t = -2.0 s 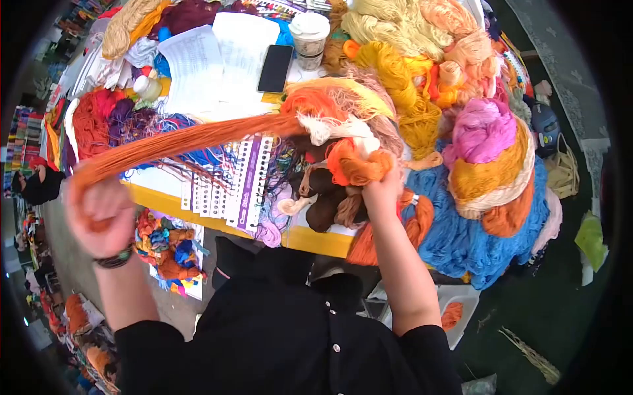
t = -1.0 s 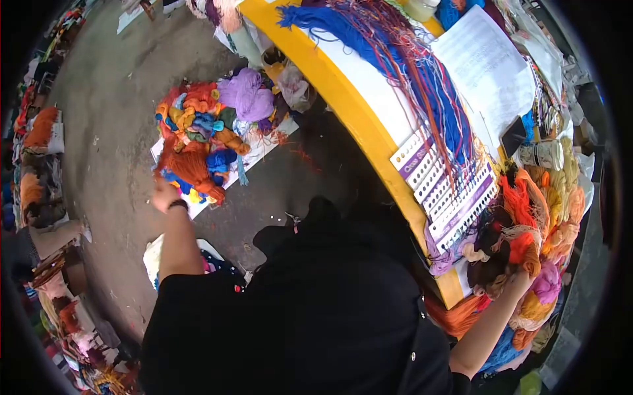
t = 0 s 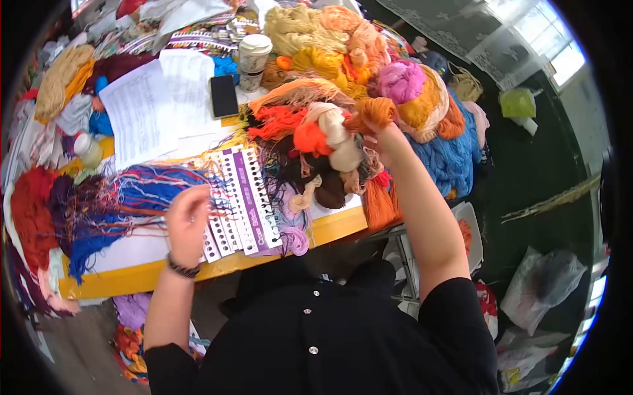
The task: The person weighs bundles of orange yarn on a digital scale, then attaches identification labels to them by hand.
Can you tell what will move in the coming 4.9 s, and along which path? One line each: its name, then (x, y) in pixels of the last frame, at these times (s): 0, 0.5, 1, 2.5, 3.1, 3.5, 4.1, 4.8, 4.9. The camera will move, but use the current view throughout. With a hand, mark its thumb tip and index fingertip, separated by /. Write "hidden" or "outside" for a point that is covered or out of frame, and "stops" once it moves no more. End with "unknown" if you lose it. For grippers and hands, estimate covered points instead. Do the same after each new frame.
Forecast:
golden-orange yarn skein: (377, 113) (388, 86) (507, 275) (436, 281) (407, 262) (412, 266) (399, 252) (390, 256) (390, 254)
left hand: (201, 208)/(201, 195) (338, 148)/(332, 118) (337, 144)/(334, 119) (390, 255)/(388, 254) (429, 230)/(444, 250) (435, 243)/(443, 262) (428, 258)/(435, 256) (406, 229)/(425, 251) (411, 233)/(427, 253)
right hand: (362, 113)/(356, 111) (392, 87)/(385, 78) (559, 237)/(555, 228) (488, 301)/(480, 306) (410, 308)/(406, 301) (421, 292)/(417, 284) (422, 269)/(406, 262) (404, 268)/(396, 272) (402, 269)/(396, 273)

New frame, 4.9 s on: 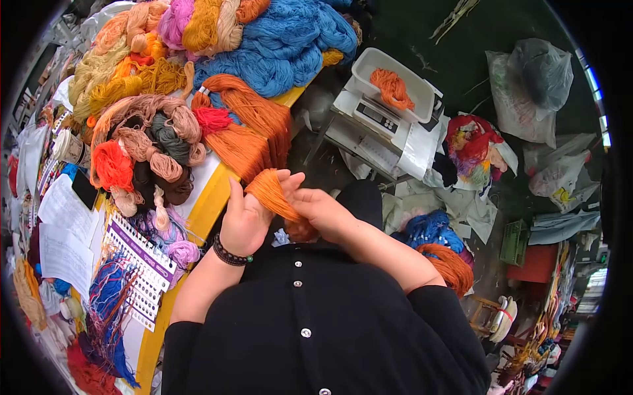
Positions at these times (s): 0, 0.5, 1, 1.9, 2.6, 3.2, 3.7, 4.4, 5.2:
golden-orange yarn skein: (271, 194) (307, 212) (314, 159) (245, 144) (167, 149) (154, 180) stops
left hand: (231, 178)/(290, 171) (268, 203)/(275, 208) (265, 218)/(266, 207) (222, 282)/(196, 248) (255, 332)/(258, 326) (259, 333)/(266, 330) (240, 346)/(245, 342) (220, 381)/(222, 384) outside
right hand: (287, 205)/(284, 215) (287, 227)/(266, 229) (286, 202)/(271, 184) (178, 158)/(169, 154) (83, 186)/(78, 171) (100, 253)/(95, 247) (155, 381)/(140, 390) (156, 377)/(139, 379) (155, 376)/(140, 380)

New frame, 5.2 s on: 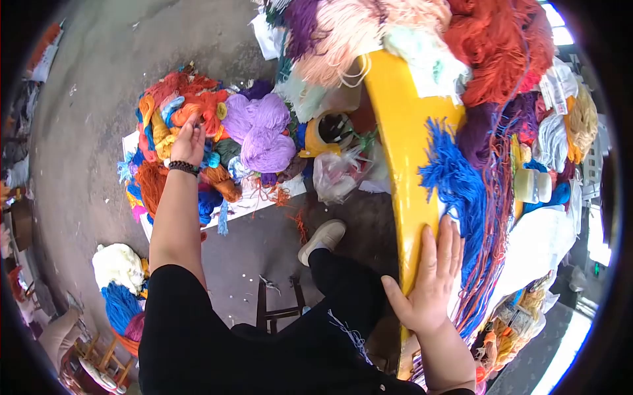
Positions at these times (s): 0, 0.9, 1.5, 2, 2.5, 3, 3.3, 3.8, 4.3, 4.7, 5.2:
bright orange yarn skein: (198, 112) outside outside outside outside outside outside outside outside outside outside
left hand: (188, 123)/(194, 114) outside outside outside outside outside outside outside outside outside outside
right hand: (393, 279)/(430, 227) outside outside outside outside outside outside outside outside outside outside

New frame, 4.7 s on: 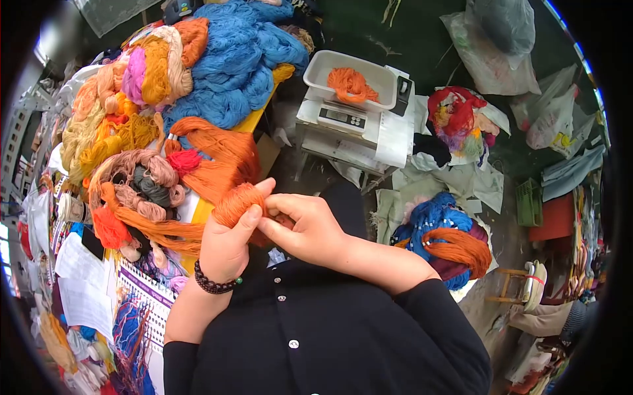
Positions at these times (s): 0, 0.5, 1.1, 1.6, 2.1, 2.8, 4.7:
bright orange yarn skein: (240, 205) (234, 207) (234, 211) (240, 206) (255, 188) (285, 229) hidden
left hand: (257, 208)/(266, 188) (233, 209)/(250, 193) (235, 209)/(246, 199) (161, 208)/(163, 217) (123, 188)/(123, 197) (97, 185)/(95, 195) unknown
right hand: (262, 225)/(266, 213) (260, 214)/(260, 205) (260, 207)/(255, 204) (373, 159)/(361, 169) (461, 155)/(457, 162) (535, 196)/(532, 198) unknown

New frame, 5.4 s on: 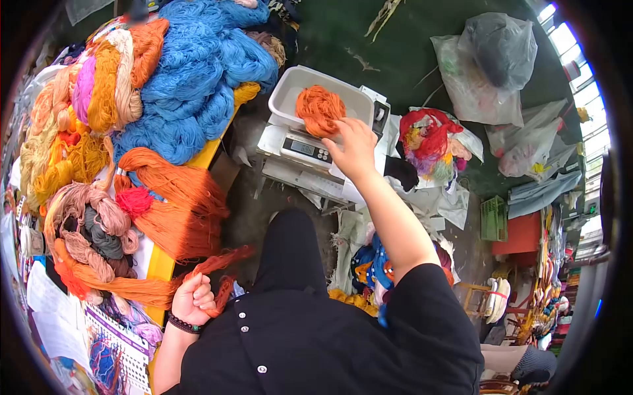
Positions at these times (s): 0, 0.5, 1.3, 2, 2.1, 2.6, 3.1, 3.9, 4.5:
bright orange yarn skein: (213, 276) (211, 283) (207, 293) (159, 305) (157, 307) (161, 306) (163, 302) (109, 280) (122, 301)
small orange yarn bundle: (319, 109) (319, 109) (425, 94) (197, 272) (196, 274) (202, 278) (206, 279) (333, 267) (504, 225)
left hand: (197, 275)/(203, 280) (196, 275)/(201, 281) (177, 276)/(192, 264) (178, 299)/(189, 295) (173, 298)/(184, 299) (181, 299)/(191, 295) (178, 295)/(189, 288) (66, 267)/(65, 269) (57, 268)/(60, 279)

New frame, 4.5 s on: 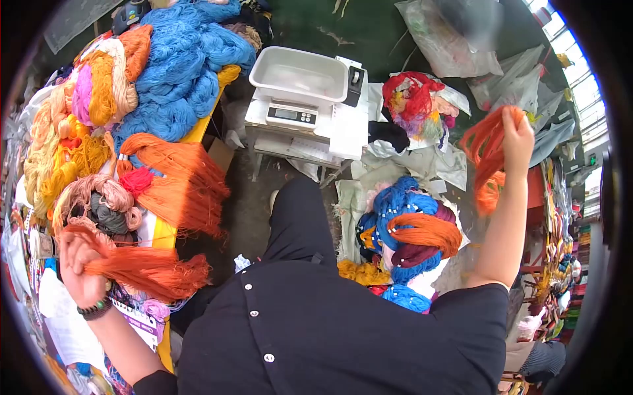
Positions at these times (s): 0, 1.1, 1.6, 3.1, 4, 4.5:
bright orange yarn skein: (124, 263) (213, 246) (214, 243) (224, 232) (222, 234) (228, 236)
small orange yarn bundle: (490, 148) (320, 29) (294, 77) (303, 81) stops
left hand: (63, 236)/(65, 242) (177, 234)/(180, 240) (178, 229)/(183, 230) (240, 233)/(242, 215) (241, 234)/(243, 224) (238, 236)/(242, 226)
right hand: (506, 111)/(505, 111) outside (300, 93)/(301, 86) (242, 232)/(244, 239) (238, 229)/(236, 236) (240, 234)/(238, 235)

